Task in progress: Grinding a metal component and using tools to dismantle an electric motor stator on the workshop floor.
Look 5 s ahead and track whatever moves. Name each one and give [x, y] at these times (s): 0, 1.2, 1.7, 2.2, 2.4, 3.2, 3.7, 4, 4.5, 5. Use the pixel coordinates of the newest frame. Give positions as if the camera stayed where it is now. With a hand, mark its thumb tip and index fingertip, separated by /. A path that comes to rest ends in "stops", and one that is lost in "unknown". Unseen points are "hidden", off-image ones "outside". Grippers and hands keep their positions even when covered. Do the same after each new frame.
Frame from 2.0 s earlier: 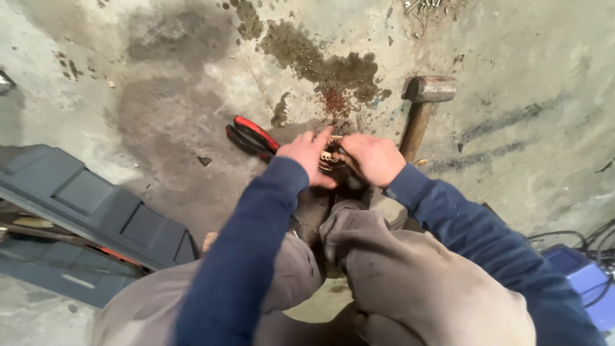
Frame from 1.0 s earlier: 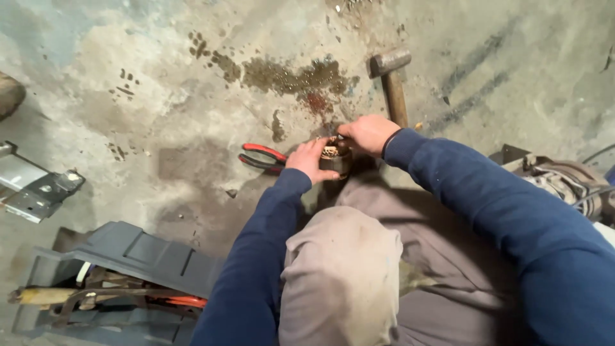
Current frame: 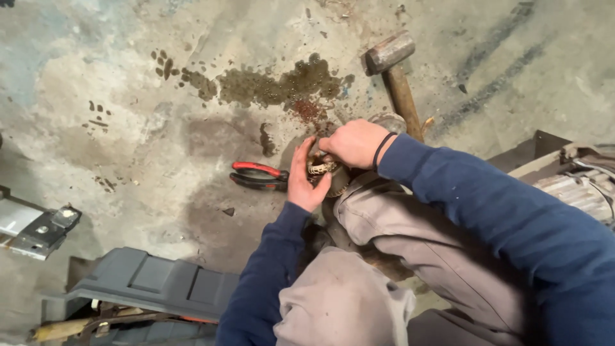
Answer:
motor stator with copper windings: [326, 173] [329, 180] [339, 176] [339, 173] [341, 175] [336, 182] stops
wooden-handled sledge hammer: [397, 79] [397, 79] [397, 79] [397, 79] [397, 81] [385, 138] [405, 126] [371, 135] [385, 110] [420, 104]
dark steel chisel: [321, 154] [305, 161] [323, 155] [322, 154] [325, 155] [308, 155] [310, 152] [319, 157] [322, 160] [321, 169]
left hand: [328, 174]/[308, 140] [316, 174]/[304, 152] [333, 161]/[322, 145] [330, 151]/[328, 150] [333, 152]/[332, 151] [317, 152]/[321, 149] [322, 152]/[324, 149] [328, 157]/[328, 152] [327, 163]/[328, 152] [328, 166]/[327, 156]
right hand: [333, 155]/[333, 149] [322, 165]/[324, 161] [329, 157]/[330, 148] [389, 73]/[415, 72] [388, 86]/[413, 75] [397, 160]/[398, 140] [416, 151]/[421, 135] [384, 160]/[384, 137] [385, 157]/[399, 111] [382, 158]/[390, 109]

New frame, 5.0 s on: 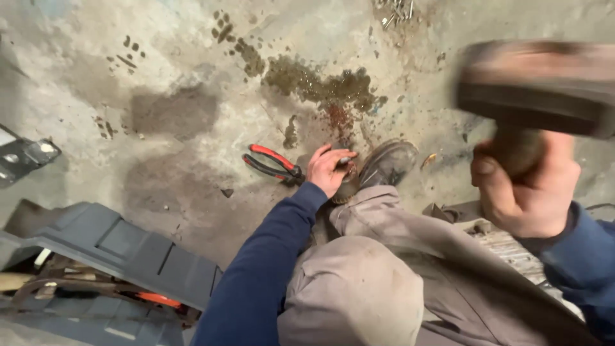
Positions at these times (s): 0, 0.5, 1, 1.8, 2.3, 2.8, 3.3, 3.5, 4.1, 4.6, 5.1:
motor stator with copper windings: [346, 184] [346, 184] [346, 184] [346, 184] [346, 184] [341, 169] [343, 175] [338, 175] [334, 171] [340, 169] [342, 177]
wooden-handled sledge hammer: [527, 117] [512, 103] [533, 124] [426, 114] [417, 109] [438, 108] [429, 139] [437, 99] [443, 109] stops
dark steel chisel: [343, 161] [337, 156] [336, 162] [336, 160] [339, 159] [334, 157] [332, 169] [328, 173] [331, 169] [340, 165] [411, 159]
left hand: [350, 160]/[352, 150] [346, 154]/[348, 146] [344, 159]/[345, 150] [345, 159]/[346, 151] [347, 161]/[349, 152] [349, 167]/[344, 151] [349, 176]/[341, 154] [343, 179]/[327, 155] [354, 181]/[327, 165] [361, 181]/[327, 163] [355, 194]/[326, 165]
right hand: [467, 157]/[487, 116] [448, 154]/[471, 119] [507, 152]/[521, 112] [425, 159]/[441, 137] [419, 152]/[433, 133] [439, 161]/[455, 134] [430, 171]/[442, 152] [441, 128]/[455, 110] [337, 195]/[334, 158] [344, 171]/[354, 171] [430, 162]/[427, 157]

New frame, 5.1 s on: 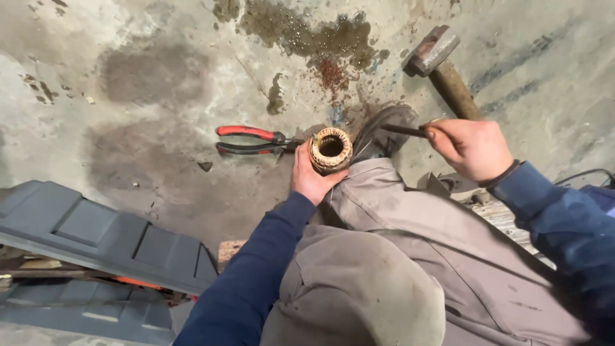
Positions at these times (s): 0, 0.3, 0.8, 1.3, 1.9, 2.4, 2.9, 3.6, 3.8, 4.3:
motor stator with copper windings: [330, 152] [333, 153] [336, 144] [337, 142] [339, 142] [342, 134] [346, 132] [336, 146] stops
wooden-handled sledge hammer: [444, 75] [444, 75] [444, 75] [444, 75] [444, 75] [444, 75] [444, 75] outside outside [468, 2]
red and black pliers: [255, 140] [255, 140] [255, 140] [255, 140] [255, 140] [255, 140] [255, 140] [255, 140] [268, 107] [255, 42]
dark steel chisel: [408, 132] [387, 145] [387, 142] [384, 134] [365, 141] [350, 127] [354, 118] hidden hidden hidden
left hand: [344, 172]/[311, 139] [346, 174]/[316, 136] [350, 168]/[323, 134] [353, 165]/[324, 129] [356, 164]/[325, 134] [362, 152]/[328, 128] [368, 149]/[327, 126] [211, 159]/[212, 132] [269, 134]/[282, 113] [235, 14]/outside
right hand: [431, 135]/[427, 129] [405, 157]/[403, 146] [399, 157]/[400, 143] [397, 147]/[396, 132] [378, 155]/[388, 150] [370, 143]/[371, 136] [364, 116]/[373, 108] outside outside outside

